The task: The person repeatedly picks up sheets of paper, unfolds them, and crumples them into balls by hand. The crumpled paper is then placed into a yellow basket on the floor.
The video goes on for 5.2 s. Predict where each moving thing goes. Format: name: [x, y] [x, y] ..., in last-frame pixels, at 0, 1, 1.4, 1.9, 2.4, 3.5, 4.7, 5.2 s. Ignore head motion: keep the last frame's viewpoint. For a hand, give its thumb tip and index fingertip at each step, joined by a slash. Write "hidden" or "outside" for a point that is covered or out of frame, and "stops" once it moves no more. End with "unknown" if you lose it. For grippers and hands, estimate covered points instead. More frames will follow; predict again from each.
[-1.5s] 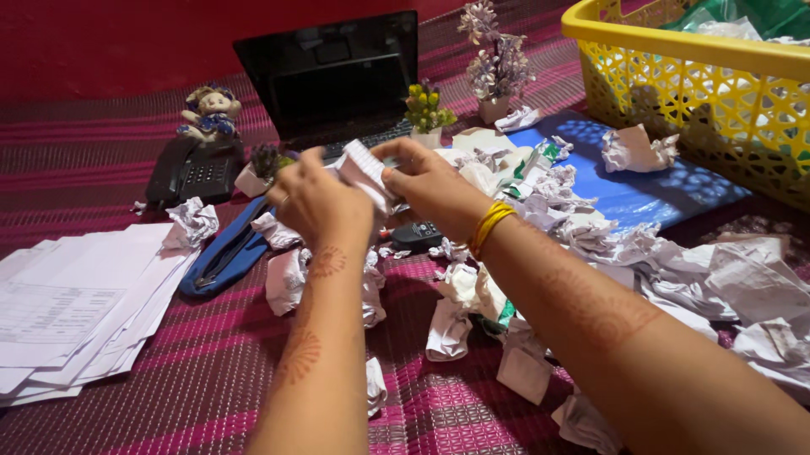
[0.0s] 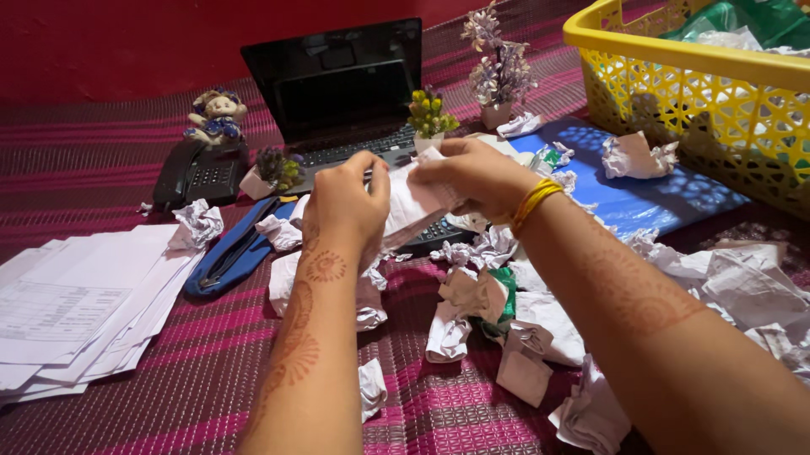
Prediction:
lined white paper sheet: [411, 202] [411, 192] [444, 180] [423, 234] [413, 258] [405, 224] [429, 250] [425, 264]
left hand: [382, 167]/[380, 169] [376, 158]/[364, 175] [438, 229]/[430, 165] [436, 195]/[434, 176] [428, 191]/[437, 195] [352, 159]/[349, 150] [428, 257]/[406, 206] [395, 239]/[402, 219]
right hand: [417, 171]/[416, 164] [442, 148]/[438, 147] [492, 94]/[468, 140] [447, 127]/[435, 139] [410, 151]/[405, 160] [408, 179]/[421, 169] [460, 206]/[435, 209] [424, 250]/[412, 204]

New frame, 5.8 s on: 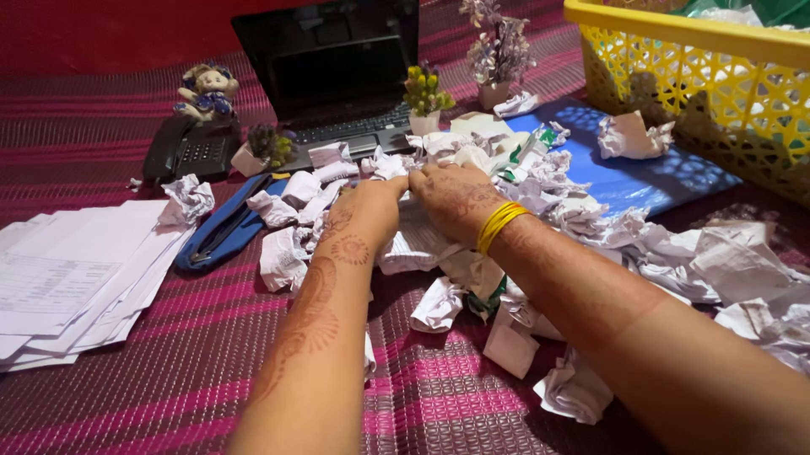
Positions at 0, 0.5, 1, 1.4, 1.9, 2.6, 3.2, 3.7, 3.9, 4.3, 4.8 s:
lined white paper sheet: [410, 238] [414, 244] [407, 228] [416, 215] [408, 205] [404, 194] [405, 179] [404, 172] [393, 179] [397, 160] [376, 136]
left hand: [376, 213]/[409, 186] [415, 214]/[395, 200] [385, 213]/[387, 194] [382, 191]/[386, 169] [398, 189]/[395, 163] [380, 182]/[396, 162] [400, 193]/[398, 165] [390, 172]/[388, 171] [398, 188]/[390, 173] [386, 170]/[372, 171] [352, 128]/[377, 148]
right hand: [427, 198]/[421, 186] [422, 216]/[421, 202] [420, 201]/[406, 189] [425, 183]/[415, 168] [414, 190]/[407, 165] [419, 176]/[415, 158] [423, 185]/[418, 164] [412, 190]/[415, 172] [416, 187]/[413, 173] [420, 155]/[420, 148] [390, 140]/[390, 126]

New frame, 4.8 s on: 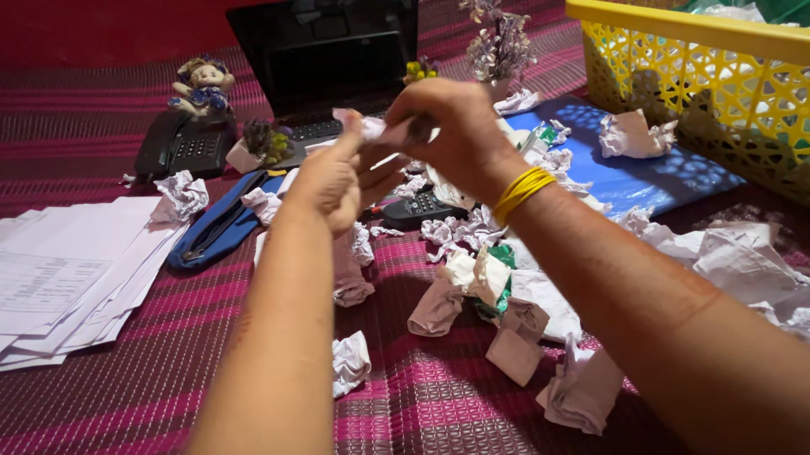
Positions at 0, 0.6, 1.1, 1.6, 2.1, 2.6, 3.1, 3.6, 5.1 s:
lined white paper sheet: [377, 129] [376, 104] [410, 116] [393, 142] [395, 150] [420, 163] [424, 155] [509, 86] hidden
left hand: [353, 121]/[379, 142] [386, 124]/[395, 121] [410, 133]/[424, 138] [402, 145]/[415, 150] [387, 141]/[411, 156] [408, 142]/[419, 145] [410, 144]/[420, 143] [430, 152]/[435, 164] [434, 240]/[419, 235]
right hand: [392, 133]/[392, 118] [390, 143]/[406, 136] [411, 143]/[423, 120] [405, 151]/[400, 128] [401, 163]/[415, 153] [418, 145]/[425, 145] [422, 157]/[431, 139] [515, 100]/[501, 74] [448, 226]/[448, 197]

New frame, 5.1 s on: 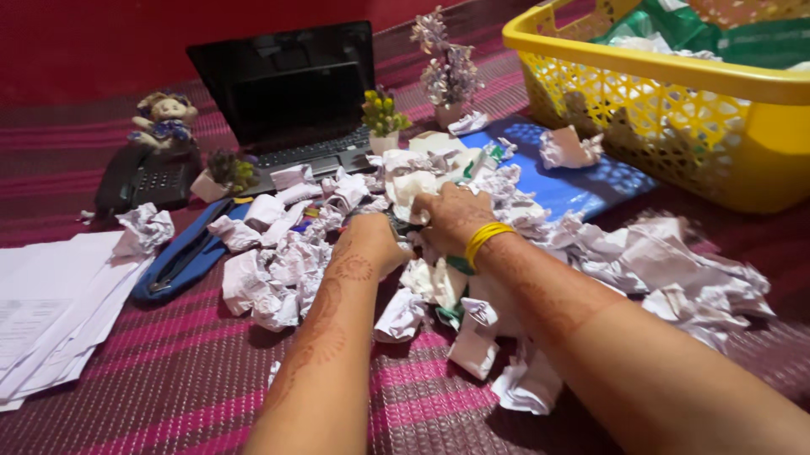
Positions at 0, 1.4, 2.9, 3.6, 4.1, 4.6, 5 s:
crumpled white paper sheet: hidden [328, 227] [331, 172] [339, 167] [352, 172] [352, 173] [366, 148]
left hand: [405, 257]/[391, 253] [322, 209]/[326, 217] [339, 169]/[339, 153] [355, 180]/[349, 147] [336, 169]/[333, 184] [366, 172]/[345, 142] [365, 146]/[353, 133]
right hand: [418, 243]/[416, 215] [345, 227]/[335, 205] [368, 173]/[373, 167] [367, 141]/[344, 148] [394, 157]/[398, 136] [380, 125]/[375, 162] [391, 144]/[361, 143]

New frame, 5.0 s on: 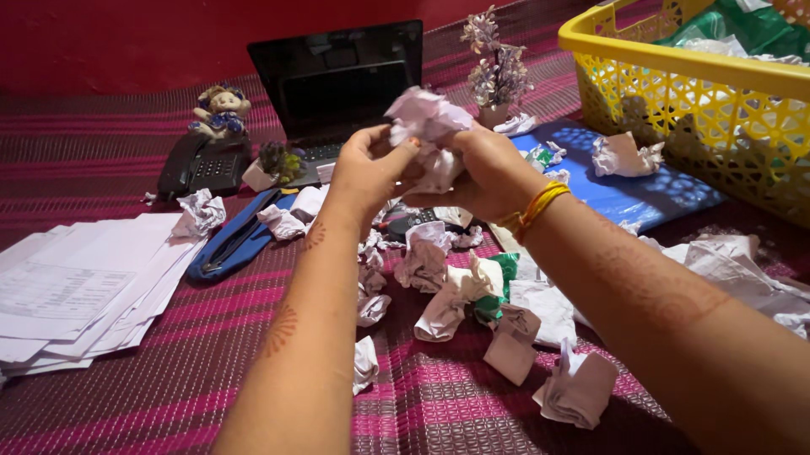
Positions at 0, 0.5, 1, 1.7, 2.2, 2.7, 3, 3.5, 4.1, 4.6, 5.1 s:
crumpled white paper sheet: [428, 136] [411, 154] [394, 191] [415, 206] [405, 186] [417, 185] [405, 194] [414, 192] [370, 152] [363, 164] [381, 120]
left hand: [416, 138]/[403, 127] [375, 164]/[380, 158] [306, 188]/[322, 161] [374, 205]/[393, 180] [358, 205]/[374, 187] [400, 191]/[402, 178] [388, 186]/[393, 175] [399, 217]/[397, 194] [308, 160]/[310, 178] [355, 149]/[371, 152] [388, 160]/[392, 154]
right hand: [441, 138]/[411, 136] [436, 146]/[421, 139] [463, 164]/[442, 160] [395, 192]/[400, 144] [459, 186]/[443, 173] [429, 179]/[425, 167] [409, 210]/[401, 170] [444, 189]/[425, 169] [417, 154]/[433, 149] [380, 173]/[356, 149] [395, 167]/[409, 114]

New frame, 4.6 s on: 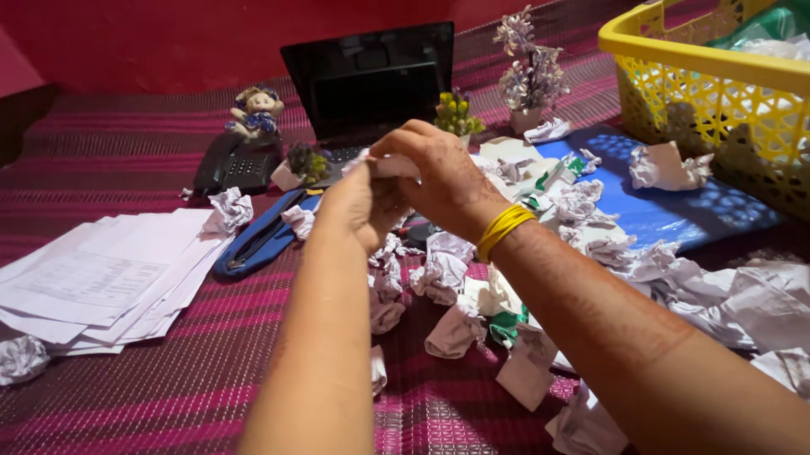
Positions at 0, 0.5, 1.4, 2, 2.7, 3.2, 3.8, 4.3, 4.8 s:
crumpled white paper sheet: [383, 166] [403, 121] [438, 157] [391, 151] [418, 166] [428, 177] [472, 158] [505, 148] [532, 140]
crumpled white paper ball: [443, 268] [443, 268] [443, 268] [443, 268] [443, 268] [443, 268] [443, 268] [434, 264] [421, 255]
left hand: [376, 150]/[392, 153] [410, 162]/[414, 156] [419, 188]/[430, 172] [396, 169]/[407, 159] [418, 146]/[435, 157] [434, 156]/[442, 169] [435, 193]/[423, 202] [462, 228]/[435, 243] [434, 253]/[423, 247]
right hand: [400, 176]/[375, 151] [415, 169]/[432, 115] [426, 194]/[433, 184] [402, 187]/[400, 151] [419, 178]/[431, 106] [411, 205]/[416, 134] [442, 175]/[476, 167] [448, 139]/[480, 179] [520, 180]/[533, 137]

